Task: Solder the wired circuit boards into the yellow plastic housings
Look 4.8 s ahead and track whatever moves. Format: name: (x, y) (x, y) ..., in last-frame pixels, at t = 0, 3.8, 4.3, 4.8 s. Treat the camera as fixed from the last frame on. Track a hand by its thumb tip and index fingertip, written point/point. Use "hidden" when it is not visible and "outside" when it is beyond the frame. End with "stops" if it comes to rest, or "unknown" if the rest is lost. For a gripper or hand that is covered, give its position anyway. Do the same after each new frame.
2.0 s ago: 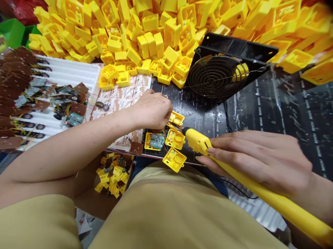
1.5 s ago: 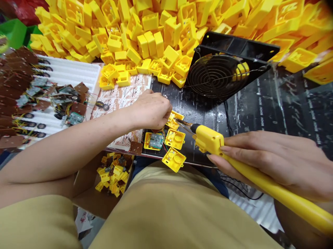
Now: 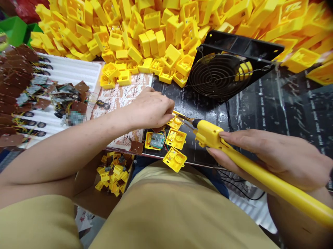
yellow soldering gun: (219, 142) hidden hidden outside

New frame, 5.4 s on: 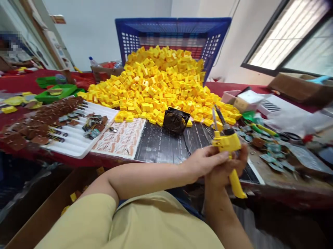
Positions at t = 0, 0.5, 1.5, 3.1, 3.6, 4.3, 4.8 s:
yellow soldering gun: (229, 149) (214, 119) hidden (252, 148) (251, 144) (254, 135) (213, 115)
black square fan: (176, 121) (176, 121) hidden (215, 145) (215, 139) (219, 130) (189, 116)
yellow plastic housing: hidden hidden hidden hidden (175, 136) (175, 136) (159, 137)
left hand: (239, 156)/(238, 157) (151, 107)/(151, 109) (237, 122)/(235, 120) (221, 133)/(222, 123) (169, 130)/(176, 131) (195, 133)/(194, 128) (168, 131)/(169, 130)
right hand: (223, 154)/(228, 144) (201, 124)/(203, 119) unknown

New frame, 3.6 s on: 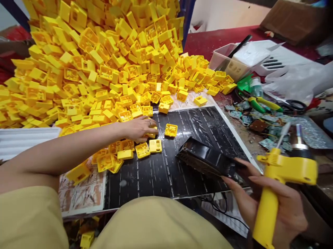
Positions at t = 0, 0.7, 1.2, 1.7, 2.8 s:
yellow soldering gun: (273, 176) (272, 148) (202, 113) (153, 143) (169, 165)
black square fan: (211, 160) (215, 137) (169, 116) stops
yellow plastic housing: hidden hidden hidden (130, 160) (144, 169)
yellow plastic housing: hidden hidden hidden (146, 154) (160, 178)
yellow plastic housing: (155, 146) (155, 146) (134, 156) hidden hidden
left hand: (146, 138)/(156, 135) (181, 135)/(178, 122) (143, 147)/(145, 142) (102, 188)/(108, 167) (139, 166)/(144, 156)
right hand: (223, 177)/(237, 171) (226, 145)/(248, 146) (177, 119)/(192, 115) (147, 162)/(147, 150) (159, 186)/(159, 175)

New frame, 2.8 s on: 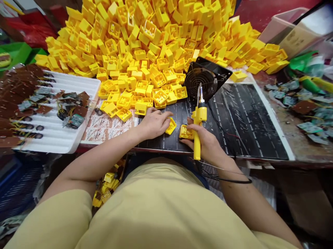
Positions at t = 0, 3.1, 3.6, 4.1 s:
yellow soldering gun: (198, 121) (158, 119) hidden hidden
yellow plastic housing: hidden (127, 114) (154, 131) (155, 130)
yellow plastic housing: (170, 126) (154, 130) (167, 134) (167, 134)
left hand: (168, 119)/(171, 116) (131, 109)/(129, 110) (145, 129)/(147, 130) (144, 131)/(146, 133)
right hand: (183, 140)/(186, 128) (152, 136)/(149, 130) unknown

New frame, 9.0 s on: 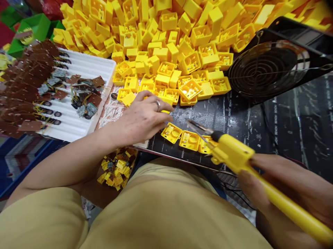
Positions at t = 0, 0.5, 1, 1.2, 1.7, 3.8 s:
yellow soldering gun: hidden (232, 137) (202, 126) (204, 126) (200, 119) (247, 167)
yellow plastic housing: (172, 133) (96, 171) hidden hidden hidden hidden
yellow plastic housing: (190, 140) (190, 140) (190, 140) (190, 140) (190, 140) (177, 136)
brown wired circuit board: hidden hidden hidden (98, 72) (159, 129) (139, 117)
left hand: (170, 126)/(171, 124) (112, 148)/(121, 145) (103, 89)/(105, 93) (96, 63)/(100, 70) (163, 108)/(157, 110) (168, 128)/(167, 130)

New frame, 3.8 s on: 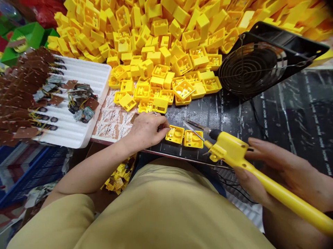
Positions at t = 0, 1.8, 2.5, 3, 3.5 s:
yellow soldering gun: (240, 159) hidden (222, 166) hidden hidden
left hand: (165, 128)/(165, 130) (169, 135)/(169, 136) (165, 135)/(164, 139) (166, 133)/(162, 139) (167, 134)/(165, 134)

